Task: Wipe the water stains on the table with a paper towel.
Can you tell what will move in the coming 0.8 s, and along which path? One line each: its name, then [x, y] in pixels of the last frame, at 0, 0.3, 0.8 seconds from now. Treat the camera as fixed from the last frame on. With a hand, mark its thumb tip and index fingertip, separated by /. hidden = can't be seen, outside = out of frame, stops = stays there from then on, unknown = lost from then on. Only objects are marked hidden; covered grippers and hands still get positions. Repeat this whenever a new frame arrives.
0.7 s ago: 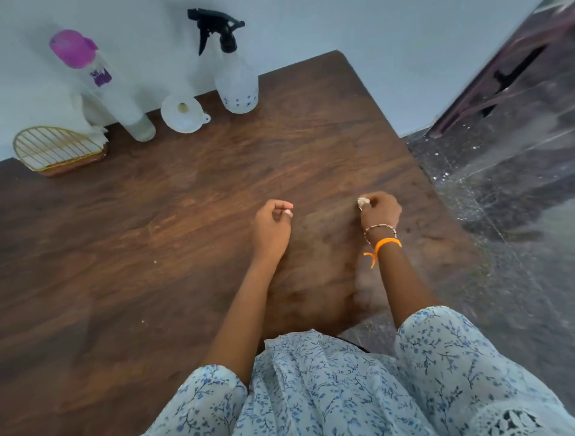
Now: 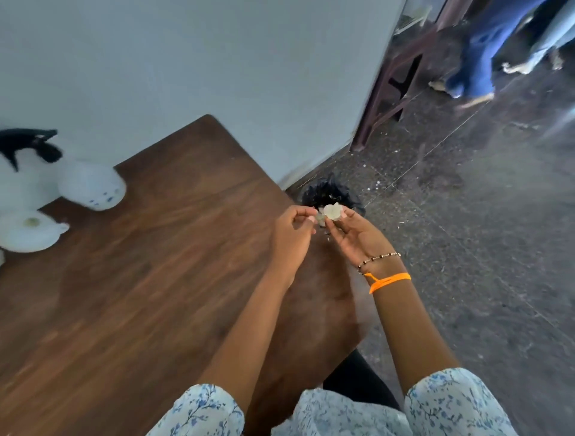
crumpled white paper towel: [332, 211] [366, 172] [346, 194]
left hand: [310, 219]/[320, 213] [348, 168]/[354, 162] [327, 196]/[332, 192]
right hand: [338, 213]/[335, 207] [369, 175]/[368, 167] [349, 197]/[345, 194]

